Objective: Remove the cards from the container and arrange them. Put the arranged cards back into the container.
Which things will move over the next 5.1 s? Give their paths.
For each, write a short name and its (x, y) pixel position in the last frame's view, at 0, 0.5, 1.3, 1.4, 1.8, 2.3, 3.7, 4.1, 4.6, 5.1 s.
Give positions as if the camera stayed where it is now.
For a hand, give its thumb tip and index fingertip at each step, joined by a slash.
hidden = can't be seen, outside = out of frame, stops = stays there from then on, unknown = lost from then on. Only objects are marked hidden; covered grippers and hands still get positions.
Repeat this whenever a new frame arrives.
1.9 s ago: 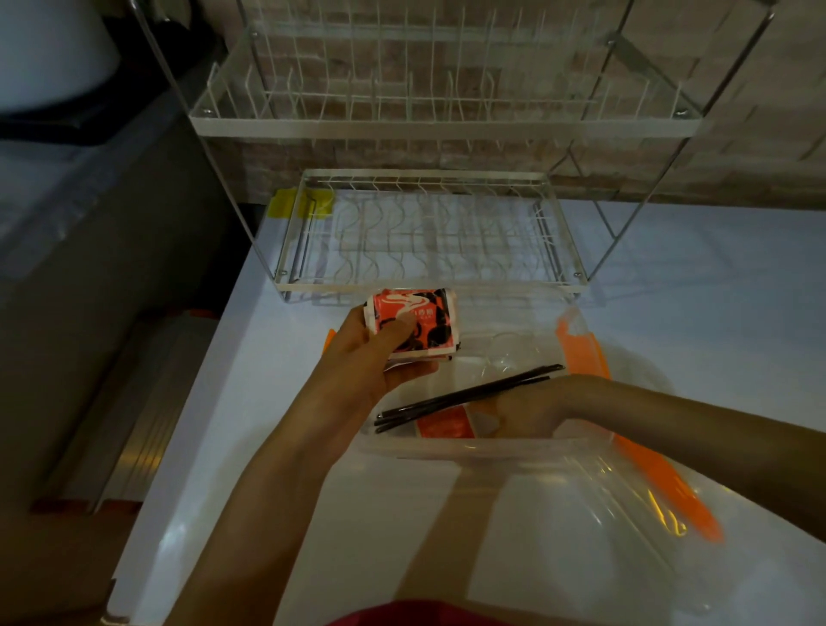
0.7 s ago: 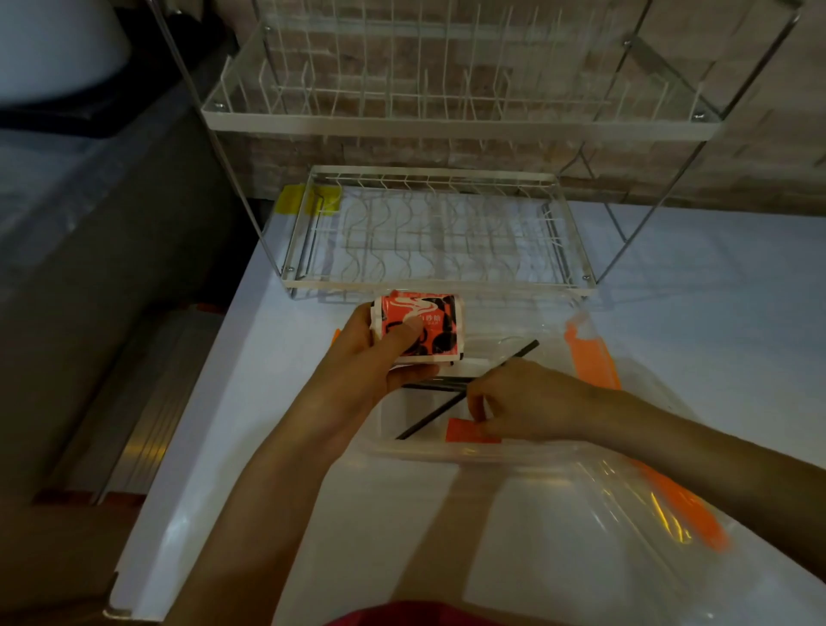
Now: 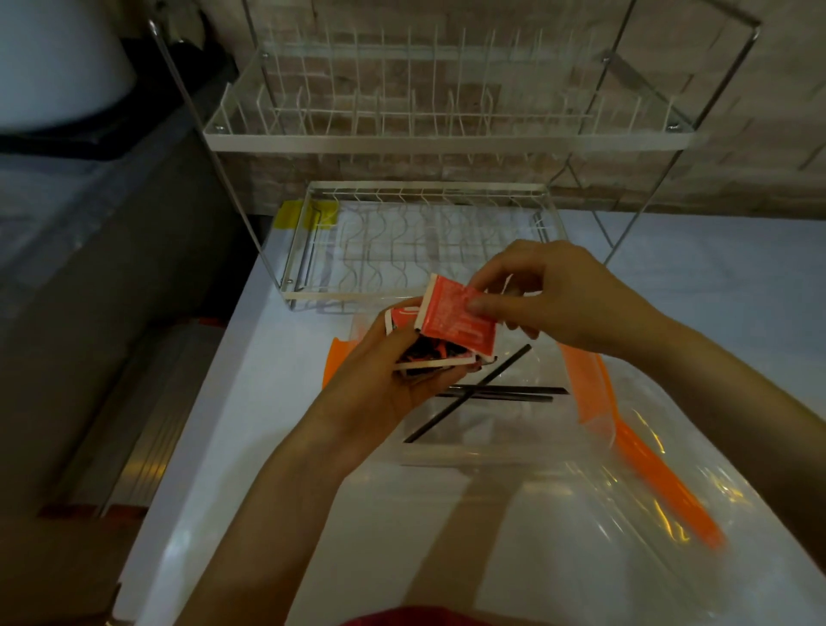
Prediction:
stack of red and black cards: (432, 347) (433, 346) (401, 331) (403, 332) (407, 334) (401, 332) (428, 336) (423, 339) (403, 335) (407, 352)
single red card: (458, 315) (432, 339) hidden hidden hidden hidden hidden hidden hidden hidden
bunch of black sticks: (480, 390) (480, 390) (469, 422) (471, 422) (467, 424) (454, 424) (483, 435) stops
left hand: (432, 309)/(457, 298) (425, 315)/(435, 299) (392, 312)/(403, 297) (395, 312)/(406, 296) (398, 316)/(410, 302) (393, 313)/(404, 299) (427, 308)/(420, 288) (430, 317)/(417, 310) (410, 313)/(407, 309) (321, 309)/(327, 291)
right hand: (462, 303)/(460, 299) (440, 300)/(433, 278) (468, 428)/(454, 416) (470, 427)/(458, 420) (450, 437)/(439, 417) (457, 430)/(450, 430) (416, 357)/(419, 278) (415, 376)/(408, 318) (407, 368)/(393, 312) (411, 382)/(401, 337)

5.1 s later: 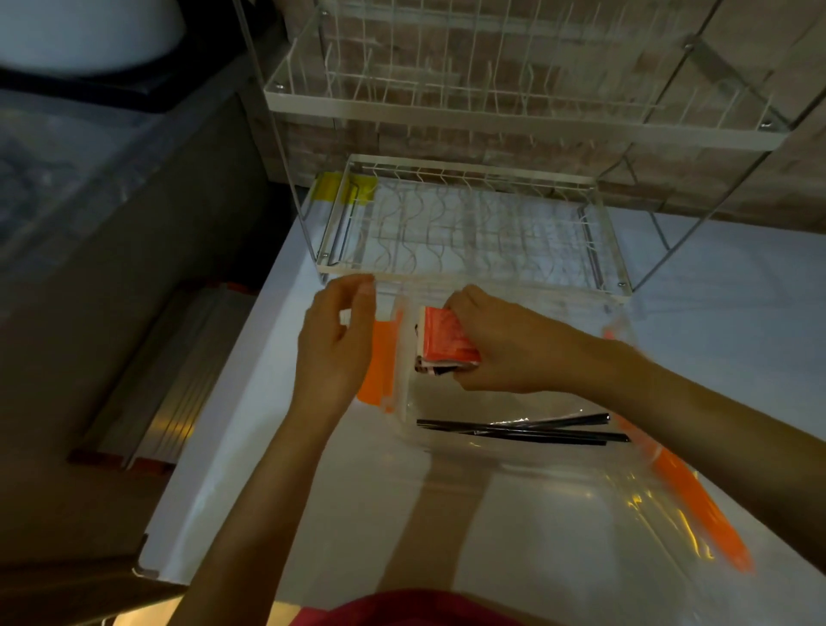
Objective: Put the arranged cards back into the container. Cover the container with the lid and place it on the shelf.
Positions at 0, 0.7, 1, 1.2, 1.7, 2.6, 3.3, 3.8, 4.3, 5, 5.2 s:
stack of red and black cards: (447, 339) (432, 375) (437, 375) (438, 382) (434, 378) (443, 369) (430, 365) (432, 363) (438, 363) stops
left hand: (367, 286)/(372, 268) (387, 315)/(389, 311) (386, 315)/(388, 310) (386, 317)/(388, 312) (387, 315)/(391, 314) (388, 313)/(391, 313) (386, 315)/(390, 313) (388, 314)/(392, 314) (388, 314)/(390, 311) (576, 320)/(560, 234) (710, 369)/(703, 273)
right hand: (448, 370)/(441, 323) (419, 400)/(423, 338) (428, 390)/(419, 341) (430, 402)/(426, 355) (435, 389)/(423, 339) (450, 342)/(461, 336) (430, 380)/(430, 335) (434, 375)/(438, 335) (439, 366)/(444, 333) (625, 354)/(650, 262) (722, 398)/(761, 307)

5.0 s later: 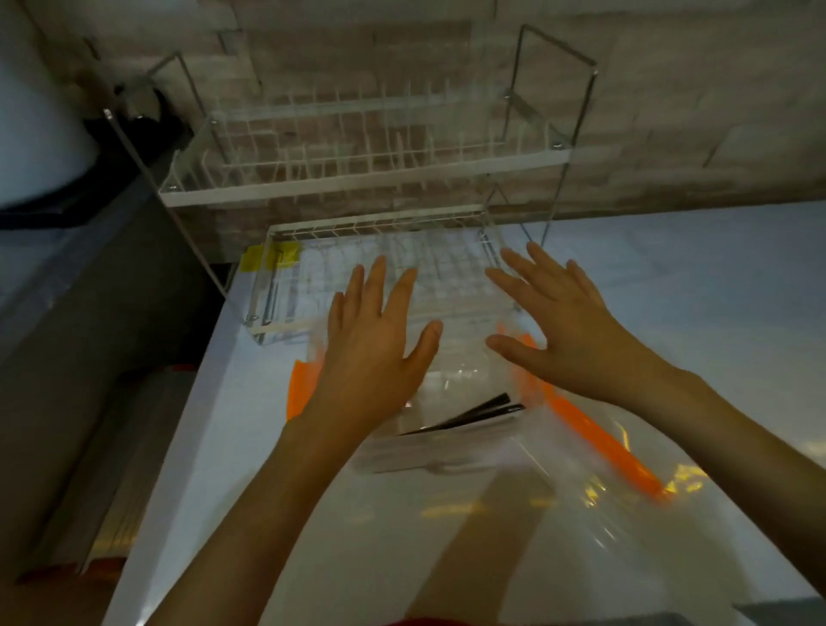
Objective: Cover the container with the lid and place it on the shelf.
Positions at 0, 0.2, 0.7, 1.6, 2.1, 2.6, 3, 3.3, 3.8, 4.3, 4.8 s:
clear lid with orange handle: (598, 439) (598, 439) (598, 439) (653, 459) (742, 439) (636, 392) (466, 361) (418, 361) stops
left hand: (443, 319)/(417, 255) (547, 333)/(525, 262) (641, 438)/(616, 375) (591, 424)/(550, 387) (646, 382)/(617, 346) (491, 348)/(470, 311) (347, 356)/(324, 339) (308, 366)/(305, 344) (317, 371)/(325, 378) (325, 368)/(310, 355) (323, 370)/(298, 352)
right hand: (492, 337)/(493, 262) (572, 355)/(583, 278) (670, 455)/(684, 399) (730, 492)/(738, 451) (822, 453)/outside (722, 371)/(746, 321) (578, 345)/(566, 323) (530, 354)/(534, 315) (521, 352)/(520, 329) (520, 354)/(533, 328) (520, 352)/(541, 329)

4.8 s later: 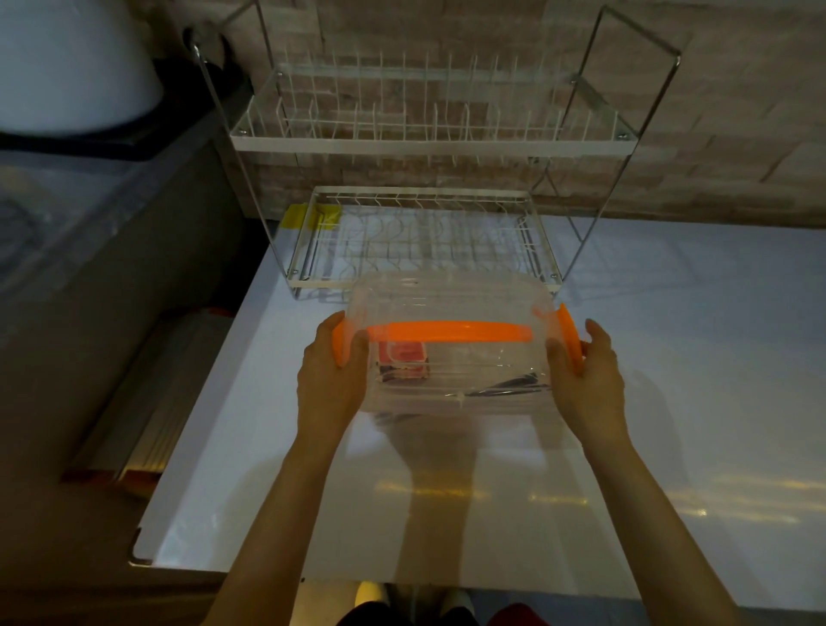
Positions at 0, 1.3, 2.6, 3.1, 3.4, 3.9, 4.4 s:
stack of red and black cards: (403, 359) (403, 359) (383, 287) (385, 244) (386, 220) (385, 206) (386, 210)
bunch of black sticks: (475, 391) (475, 391) (450, 326) (443, 279) (431, 261) (428, 246) (426, 244)
clear lid with orange handle: (449, 332) (449, 333) (430, 252) (427, 209) (423, 189) (423, 170) (423, 171)
clear container with orange latches: (452, 361) (452, 363) (434, 294) (431, 244) (427, 224) (425, 208) (425, 219)
left hand: (362, 326)/(338, 307) (360, 324)/(349, 312) (330, 254)/(343, 255) (340, 203)/(365, 198) (342, 178)/(361, 175) (345, 169)/(353, 166) (343, 201)/(339, 191)
right hand: (553, 336)/(574, 318) (556, 334)/(562, 313) (534, 254)/(529, 284) (519, 216)/(506, 241) (510, 198)/(507, 216) (499, 183)/(488, 189) (501, 217)/(516, 209)

